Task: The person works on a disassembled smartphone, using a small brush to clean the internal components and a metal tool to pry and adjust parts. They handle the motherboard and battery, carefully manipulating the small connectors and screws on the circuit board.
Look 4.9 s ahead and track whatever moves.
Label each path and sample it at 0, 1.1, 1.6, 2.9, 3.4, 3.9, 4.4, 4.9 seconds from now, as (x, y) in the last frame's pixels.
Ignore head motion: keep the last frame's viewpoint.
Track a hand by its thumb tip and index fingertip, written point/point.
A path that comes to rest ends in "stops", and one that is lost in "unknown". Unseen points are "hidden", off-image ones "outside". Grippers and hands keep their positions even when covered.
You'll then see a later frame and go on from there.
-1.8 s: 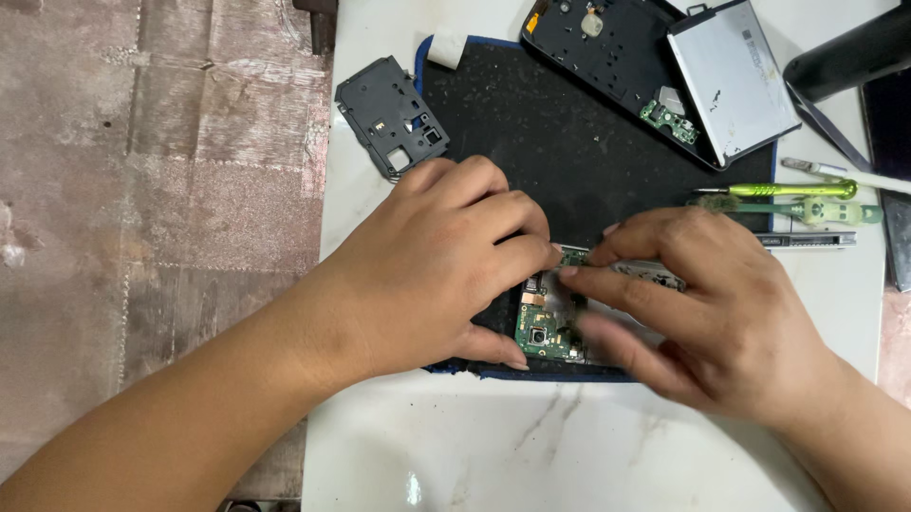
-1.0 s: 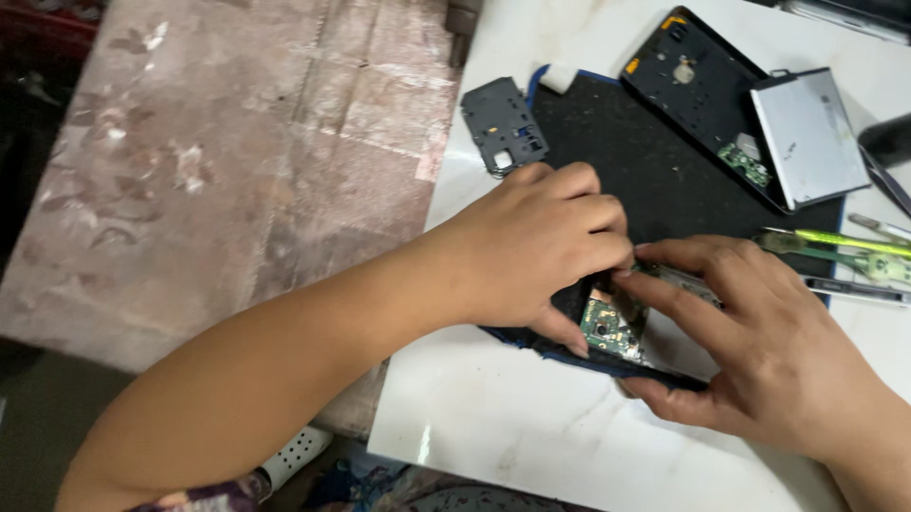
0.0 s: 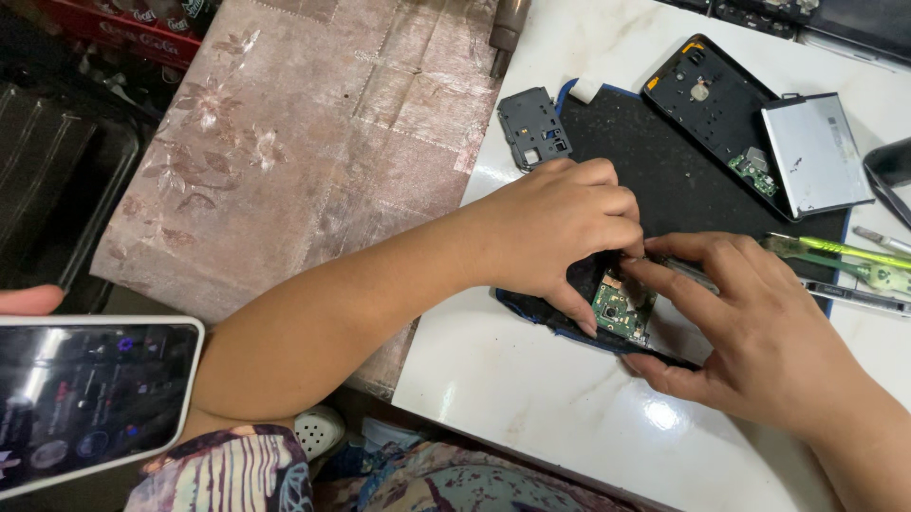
opened smartphone frame with green motherboard: (666, 321) (673, 313) (678, 310) (686, 308) (682, 303) (689, 297) (686, 294) (683, 291)
right hand: (635, 364)/(633, 266) (637, 362)/(645, 261) (631, 365)/(621, 274) (716, 295)/(695, 262) (697, 306)/(680, 266) (697, 335)/(650, 292) (674, 344)/(633, 294) (684, 339)/(636, 280)

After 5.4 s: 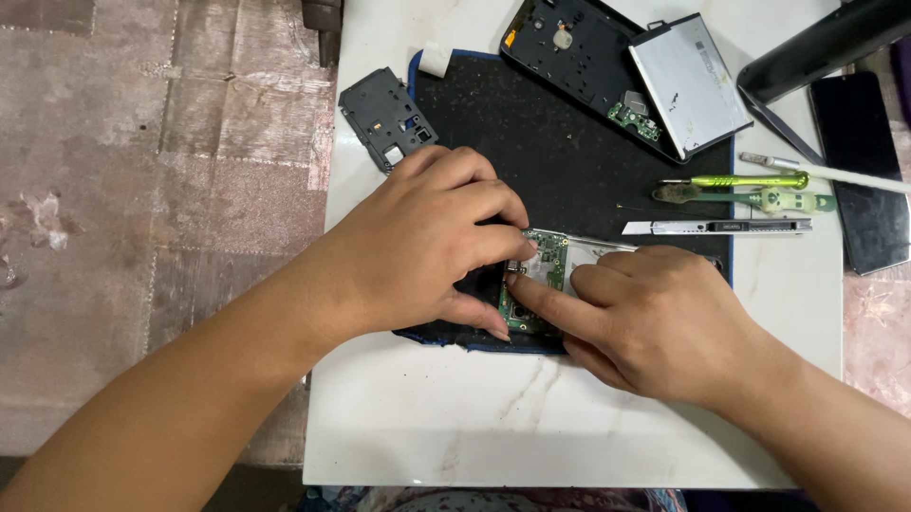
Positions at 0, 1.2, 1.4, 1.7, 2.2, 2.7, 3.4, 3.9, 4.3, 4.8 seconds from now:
opened smartphone frame with green motherboard: (581, 270) (591, 287) (586, 287) (580, 290) (611, 292) (610, 282) (578, 290) (556, 281) stops
silver metal utility knife: (717, 226) (717, 226) (717, 226) (717, 226) (717, 226) (694, 231) (637, 259) (707, 229) stops
left hand: (502, 341)/(523, 255) (502, 346)/(525, 263) (503, 346)/(524, 263) (503, 347)/(523, 264) (499, 338)/(525, 257) (511, 352)/(513, 303) (503, 347)/(503, 305) (497, 325)/(494, 305) (498, 323)/(492, 306) (491, 311)/(488, 303)
right hand: (568, 341)/(525, 287) (601, 334)/(560, 315) (597, 335)/(550, 314) (594, 339)/(548, 312) (675, 196)/(685, 184) (655, 242)/(661, 228) (600, 297)/(578, 277) (561, 302)/(552, 287) (558, 306)/(547, 291) (559, 303)/(554, 291)

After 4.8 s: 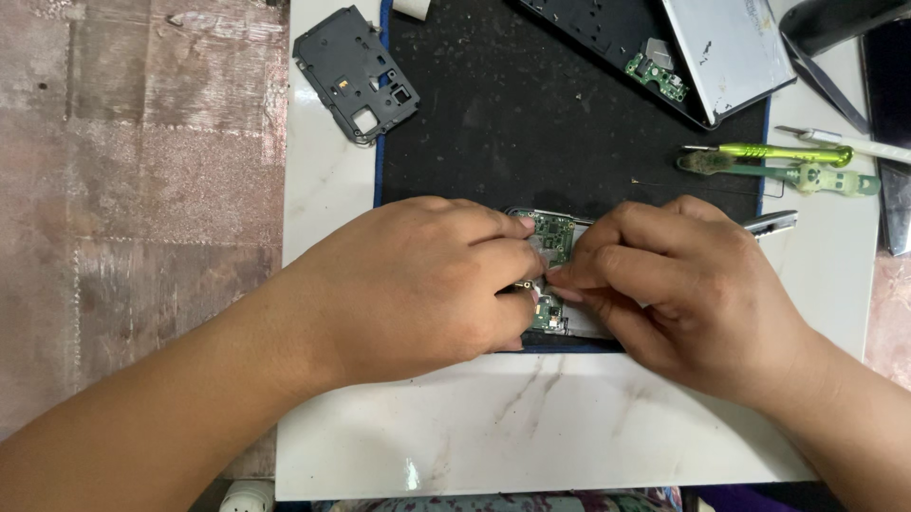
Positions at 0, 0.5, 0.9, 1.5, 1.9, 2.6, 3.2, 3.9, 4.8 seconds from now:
opened smartphone frame with green motherboard: (572, 284) (573, 286) (571, 287) (574, 287) (585, 296) (594, 298) (595, 294) (595, 294) (624, 290)
silver metal utility knife: (764, 225) (762, 220) (760, 222) (767, 225) (797, 221) (803, 225) (802, 231) (817, 240) (763, 197)
left hand: (498, 319)/(493, 306) (499, 312)/(491, 307) (501, 313)/(489, 308) (514, 309)/(518, 304) (538, 303)/(539, 294) (569, 304)/(555, 271) (525, 198)/(506, 197) (458, 135)/(426, 121) (535, 372)/(583, 211)
right hand: (575, 299)/(571, 288) (570, 304)/(576, 297) (572, 302)/(571, 291) (590, 304)/(580, 287) (604, 284)/(596, 268) (600, 286)/(600, 268) (602, 285)/(599, 273) (614, 274)/(602, 264) (691, 168)/(716, 170)

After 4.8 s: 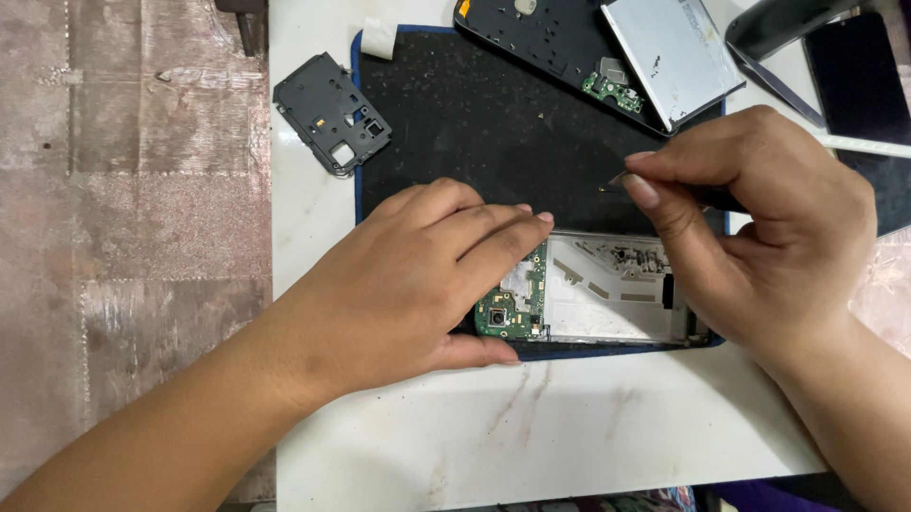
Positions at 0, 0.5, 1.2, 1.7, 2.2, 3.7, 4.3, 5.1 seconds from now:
opened smartphone frame with green motherboard: (591, 289) (590, 290) (591, 294) (579, 287) (586, 281) (569, 292) (576, 289) (545, 281)
silver metal utility knife: (697, 192) (696, 191) (693, 191) (656, 171) (633, 187) (726, 170) (738, 162) (755, 235)
left hand: (515, 373)/(542, 219) (493, 360)/(548, 230) (496, 359)/(561, 233) (490, 360)/(552, 223) (511, 358)/(520, 232) (477, 349)/(526, 216) (525, 367)/(579, 225) (475, 328)/(549, 213)
right hand: (634, 172)/(654, 171) (748, 145)/(765, 126) (711, 184)/(732, 157) (686, 168)/(690, 161) (659, 179)/(663, 173) (676, 160)/(682, 155) (672, 144)/(681, 135) (695, 247)/(690, 198)

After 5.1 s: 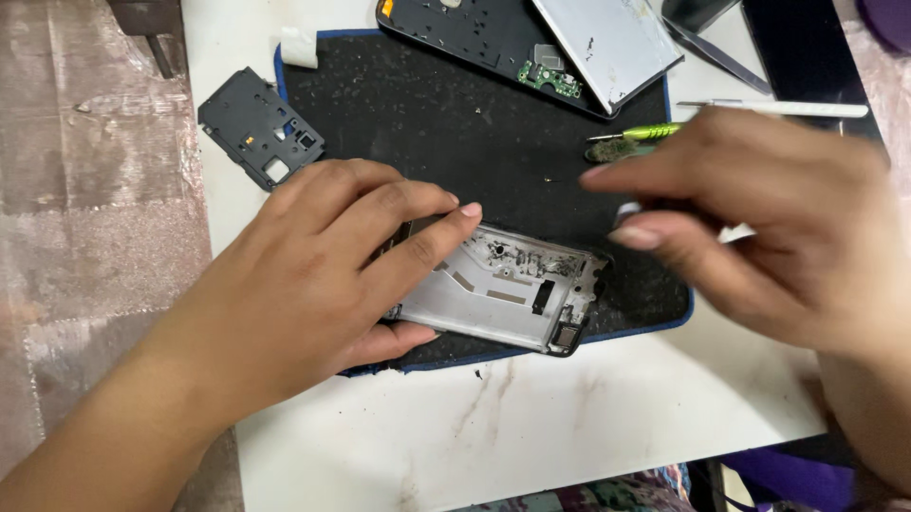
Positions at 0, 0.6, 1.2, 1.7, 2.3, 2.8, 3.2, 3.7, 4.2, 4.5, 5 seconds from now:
opened smartphone frame with green motherboard: (481, 282) (448, 247) (407, 269) (390, 274) (406, 288) (389, 280) (380, 274) (387, 261) stops
silver metal utility knife: (683, 216) (639, 248) (681, 230) (727, 209) (732, 193) (699, 179) (697, 180) (692, 161) stops
left hand: (416, 337)/(469, 213) (492, 406)/(527, 238) (484, 410)/(502, 250) (484, 371)/(515, 256) (502, 367)/(493, 236) (481, 335)/(500, 236) (479, 297)/(494, 225) (473, 345)/(497, 231) (480, 345)/(500, 233) (476, 343)/(500, 233) (474, 338)/(503, 234)
right hand: (626, 233)/(618, 182) (574, 268)/(563, 243) (593, 260)/(578, 218) (549, 337)/(548, 309) (574, 318)/(558, 297) (546, 341)/(540, 315) (547, 329)/(537, 307) (569, 299)/(537, 285) (570, 309)/(535, 288) (572, 310)/(533, 290) (574, 315)/(532, 293)

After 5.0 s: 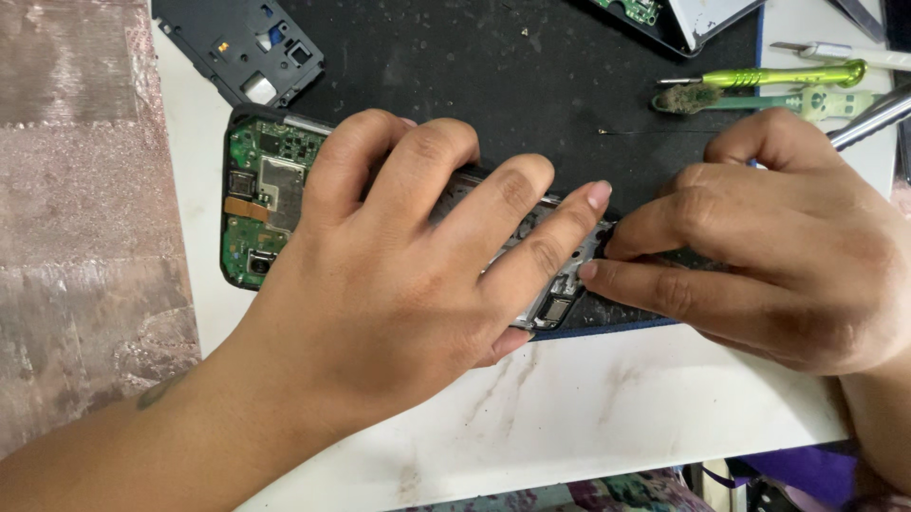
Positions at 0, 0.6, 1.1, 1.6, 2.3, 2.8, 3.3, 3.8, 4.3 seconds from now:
opened smartphone frame with green motherboard: (431, 218) (433, 221) (432, 225) (431, 228) (429, 231) (429, 229) (427, 230) (424, 233) (411, 244)
silver metal utility knife: (865, 122) (858, 127) (861, 128) (860, 129) (861, 129) (864, 134) (809, 169) outside outside
left hand: (524, 320)/(589, 196) (532, 304)/(591, 199) (525, 272)/(583, 202) (523, 259)/(589, 199) (543, 250)/(594, 191) (529, 247)/(584, 189) (537, 253)/(594, 188) (528, 264)/(588, 191) (534, 317)/(559, 162)
right hand: (644, 298)/(599, 269) (630, 300)/(604, 274) (623, 302)/(607, 276) (609, 303)/(603, 281) (609, 309)/(607, 291) (604, 293)/(597, 285) (685, 219)/(679, 196) (650, 272)/(616, 248) (637, 244)/(628, 227)

